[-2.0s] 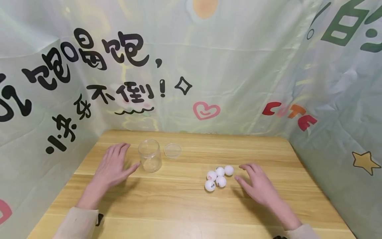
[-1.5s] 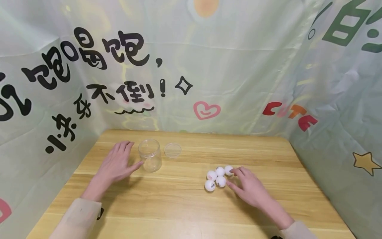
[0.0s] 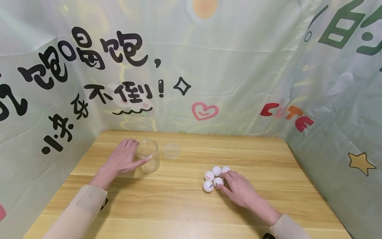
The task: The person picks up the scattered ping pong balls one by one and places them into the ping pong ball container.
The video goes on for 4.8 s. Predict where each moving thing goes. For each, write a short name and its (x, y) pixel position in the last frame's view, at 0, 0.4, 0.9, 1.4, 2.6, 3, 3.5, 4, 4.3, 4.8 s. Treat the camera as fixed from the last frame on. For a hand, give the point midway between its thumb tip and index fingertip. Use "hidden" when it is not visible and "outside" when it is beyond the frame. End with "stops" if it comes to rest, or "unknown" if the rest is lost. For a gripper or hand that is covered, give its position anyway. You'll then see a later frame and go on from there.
white ping pong ball: (218, 183) (218, 183) (219, 183) (220, 183) (216, 169) (211, 162) (200, 155) (190, 149) (184, 145) (175, 141)
right hand: (222, 182) (223, 182) (223, 182) (224, 183) (221, 171) (215, 165) (205, 157) (194, 151) (188, 147) (178, 143)

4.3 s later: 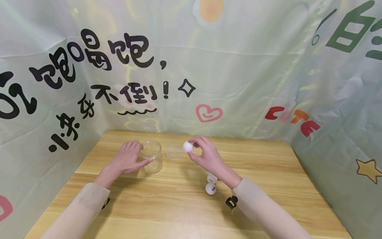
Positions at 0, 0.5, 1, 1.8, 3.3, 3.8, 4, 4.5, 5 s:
white ping pong ball: (188, 147) (179, 142) (169, 142) (156, 143) (149, 161) stops
right hand: (191, 149) (182, 144) (171, 143) (158, 145) (155, 146) (160, 143) (164, 143) (176, 145) (188, 149)

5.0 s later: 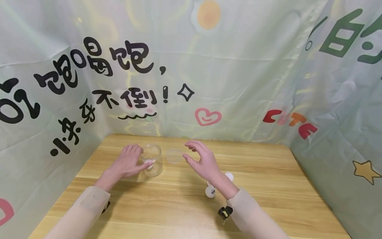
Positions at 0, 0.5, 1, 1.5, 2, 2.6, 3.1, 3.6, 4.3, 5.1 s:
white ping pong ball: (229, 177) (229, 177) (229, 177) (229, 177) (229, 177) (229, 177) (228, 178) (229, 178) (230, 176) (229, 169)
right hand: (187, 151) (201, 152) (215, 154) (227, 159) (232, 165) (233, 172) (232, 176) (232, 177) (233, 176) (233, 170)

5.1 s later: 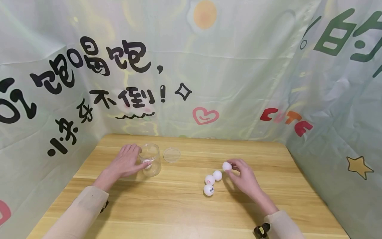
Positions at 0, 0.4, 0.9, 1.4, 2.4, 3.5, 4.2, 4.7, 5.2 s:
white ping pong ball: (227, 167) (224, 162) (219, 157) (211, 150) (189, 141) (169, 143) (158, 148) (154, 150) (154, 167)
right hand: (231, 168) (228, 163) (222, 158) (214, 151) (192, 142) (172, 144) (159, 149) (156, 151) (155, 151)

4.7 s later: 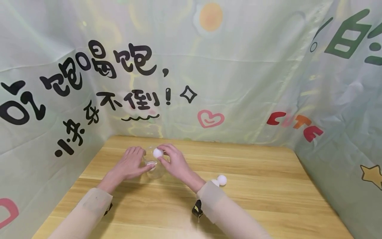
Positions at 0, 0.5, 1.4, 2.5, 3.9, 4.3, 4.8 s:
white ping pong ball: (158, 153) (158, 170) stops
right hand: (160, 154) (159, 154) (160, 154) (174, 150) (215, 155) (221, 162) (227, 170)

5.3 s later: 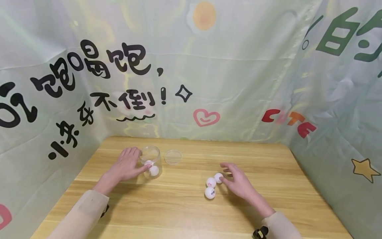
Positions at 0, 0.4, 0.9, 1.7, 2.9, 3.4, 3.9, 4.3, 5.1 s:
white ping pong ball: (219, 178) (219, 178) (219, 178) (220, 178) (218, 168) (214, 163) (211, 159) (206, 156) (195, 151)
right hand: (224, 172) (222, 175) (221, 179) (222, 179) (221, 168) (218, 165) (214, 160) (209, 157) (197, 153)

